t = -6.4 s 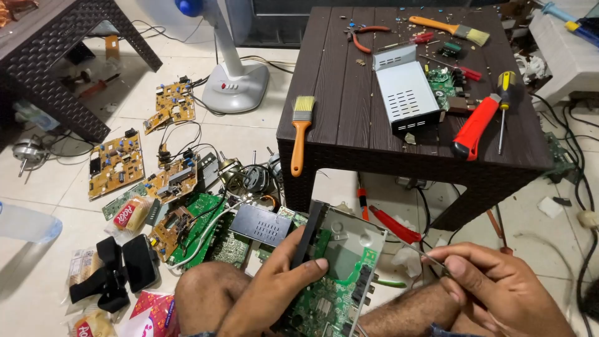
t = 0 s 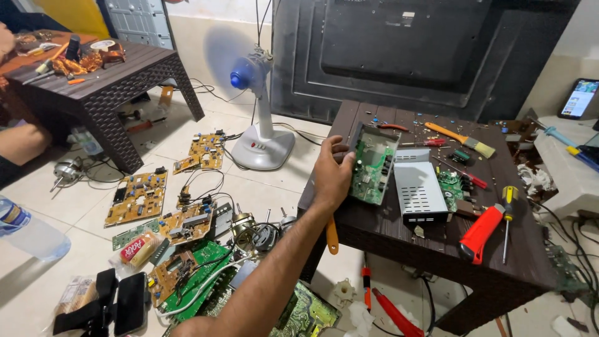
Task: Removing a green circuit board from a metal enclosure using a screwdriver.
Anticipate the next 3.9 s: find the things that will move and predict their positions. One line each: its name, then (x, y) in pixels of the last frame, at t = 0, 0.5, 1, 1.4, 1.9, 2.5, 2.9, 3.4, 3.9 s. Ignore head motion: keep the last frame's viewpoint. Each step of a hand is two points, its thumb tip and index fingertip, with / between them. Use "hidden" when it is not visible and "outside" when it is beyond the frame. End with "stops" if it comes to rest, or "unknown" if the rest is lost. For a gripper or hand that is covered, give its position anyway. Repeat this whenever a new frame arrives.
green-handled screwdriver: hidden hidden (434, 312) (411, 236) (396, 220) stops
left hand: (353, 153)/(341, 137) (359, 160)/(329, 133) (356, 168)/(348, 136) (359, 171)/(351, 136) (360, 170)/(351, 137) (358, 171)/(351, 138) (360, 170)/(352, 139) (360, 170)/(353, 139) (362, 169)/(357, 142)

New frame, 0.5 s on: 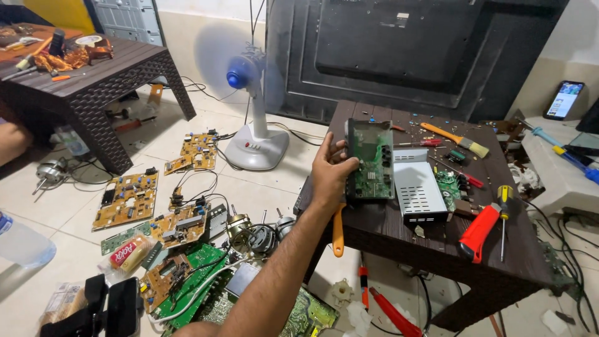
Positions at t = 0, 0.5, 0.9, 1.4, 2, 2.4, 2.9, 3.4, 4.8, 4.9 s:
green-handled screwdriver: hidden (432, 310) (411, 236) (397, 220) (395, 220) (397, 217) (397, 217) (396, 219) hidden hidden
left hand: (358, 161)/(328, 134) (356, 169)/(348, 137) (359, 171)/(351, 136) stops

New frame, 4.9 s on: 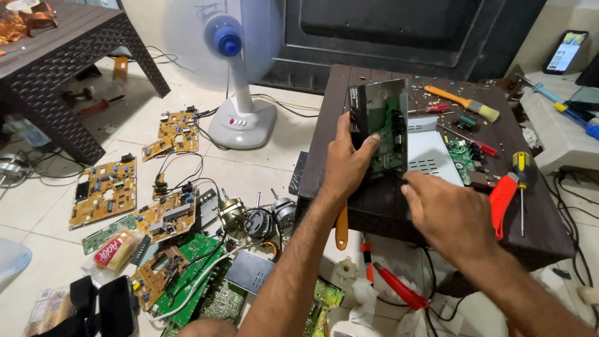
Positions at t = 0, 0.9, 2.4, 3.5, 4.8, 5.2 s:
green-handled screwdriver: hidden (436, 173) (432, 168) (423, 169) (434, 171) (427, 169)
right hand: (408, 188)/(408, 183) (428, 169)/(425, 174) (424, 166)/(429, 168) (421, 177)/(413, 163) (426, 165)/(424, 169) (426, 163)/(432, 168)

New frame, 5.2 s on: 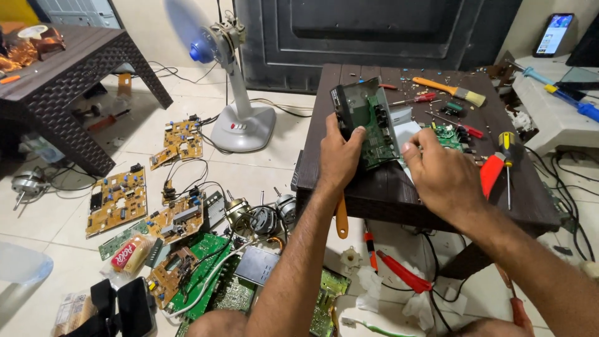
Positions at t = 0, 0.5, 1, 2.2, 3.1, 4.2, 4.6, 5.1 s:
left hand: (364, 129)/(344, 115) (363, 128)/(343, 115) (362, 131)/(342, 118) (357, 132)/(348, 124) (357, 132)/(348, 123) (355, 132)/(348, 127) stops
right hand: (407, 147)/(414, 151) (406, 162)/(401, 151) (409, 157)/(411, 151) (410, 144)/(408, 154) (411, 165)/(405, 154) (409, 161)/(411, 152) (410, 140)/(410, 141) (408, 139)/(411, 140)

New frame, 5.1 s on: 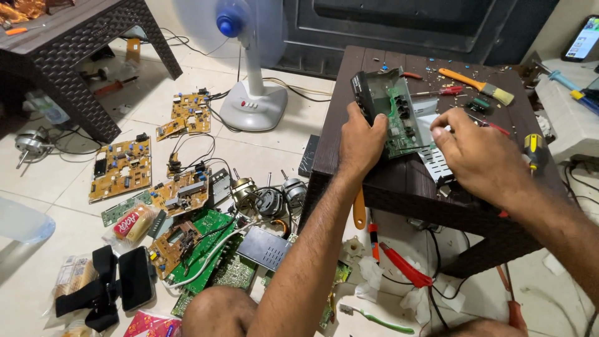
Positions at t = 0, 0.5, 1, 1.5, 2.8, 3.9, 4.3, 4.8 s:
metal enclosure with green circuit board: (385, 111) (385, 113) (387, 112) (387, 113) (390, 116) (414, 108) stops
green-handled screwdriver: (437, 139) (434, 141) (436, 140) (455, 128) (470, 149) (447, 149) (451, 150) (445, 169)
left hand: (378, 119)/(371, 114) (378, 120)/(371, 115) (380, 119)/(371, 114) (379, 118)/(372, 114) (382, 119)/(372, 112) (406, 122)/(392, 88) (405, 126)/(395, 88) (403, 126)/(393, 89)
right hand: (441, 130)/(442, 132) (438, 145)/(434, 123) (443, 138)/(436, 129) (463, 138)/(459, 123) (468, 148)/(470, 149) (439, 148)/(441, 147) (447, 147)/(447, 147) (445, 173)/(443, 168)

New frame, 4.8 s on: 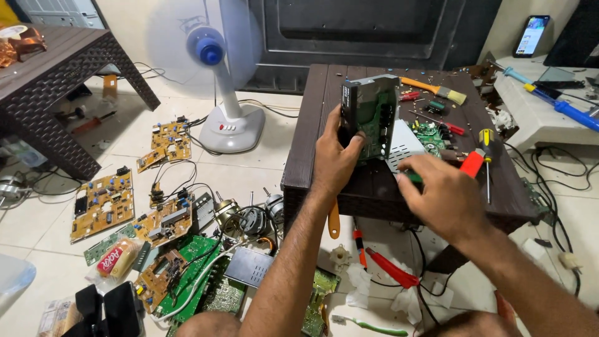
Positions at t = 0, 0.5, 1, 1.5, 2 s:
metal enclosure with green circuit board: (371, 118) (359, 118) (353, 120) (355, 122) (365, 141)
green-handled screwdriver: (403, 171) (388, 210) (395, 204) (408, 198) (409, 193)
left hand: (361, 135)/(348, 101) (355, 131)/(338, 108) (358, 130)/(320, 110) (342, 138)/(329, 113) (362, 133)/(363, 118)
right hand: (404, 175)/(402, 170) (387, 220)/(386, 206) (389, 212)/(385, 194) (402, 209)/(402, 185) (402, 208)/(400, 182)

